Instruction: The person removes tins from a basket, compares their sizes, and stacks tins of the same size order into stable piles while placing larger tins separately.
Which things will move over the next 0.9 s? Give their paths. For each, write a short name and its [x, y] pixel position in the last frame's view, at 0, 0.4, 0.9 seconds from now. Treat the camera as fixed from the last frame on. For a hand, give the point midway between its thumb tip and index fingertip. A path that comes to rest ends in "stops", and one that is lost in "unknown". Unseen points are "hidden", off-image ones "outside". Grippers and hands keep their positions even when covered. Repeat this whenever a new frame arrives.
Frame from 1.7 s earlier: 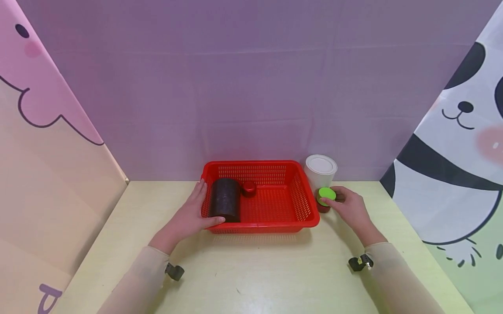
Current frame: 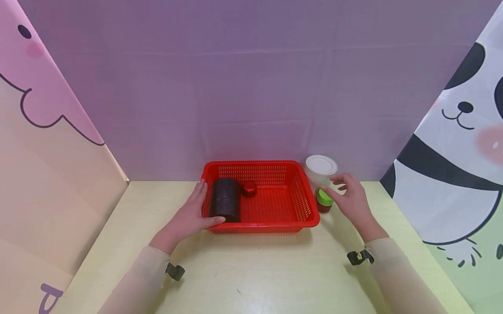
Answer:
right hand: [333, 183] [316, 179] [293, 177]

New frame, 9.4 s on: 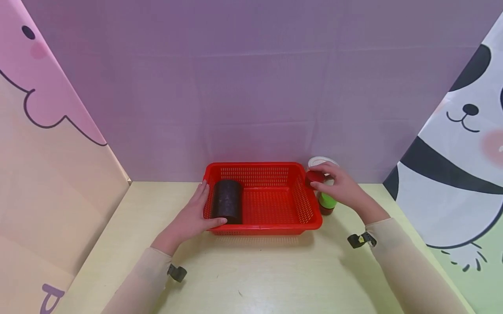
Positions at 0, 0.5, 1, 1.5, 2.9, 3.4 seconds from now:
small red tin: [315, 179] [330, 186] [332, 190] stops
right hand: [317, 177] [332, 183] [335, 186] [336, 187] [335, 178] [298, 176]

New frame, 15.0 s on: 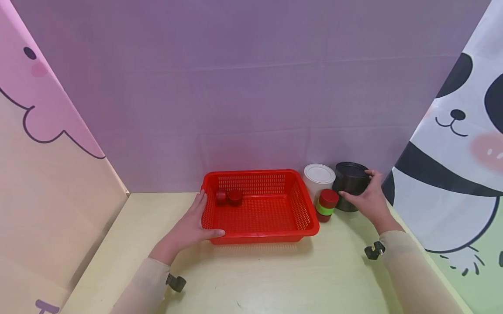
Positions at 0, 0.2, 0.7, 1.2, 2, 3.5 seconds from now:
right hand: [360, 181] [359, 182] [359, 183] [360, 182] [360, 177] [272, 171]

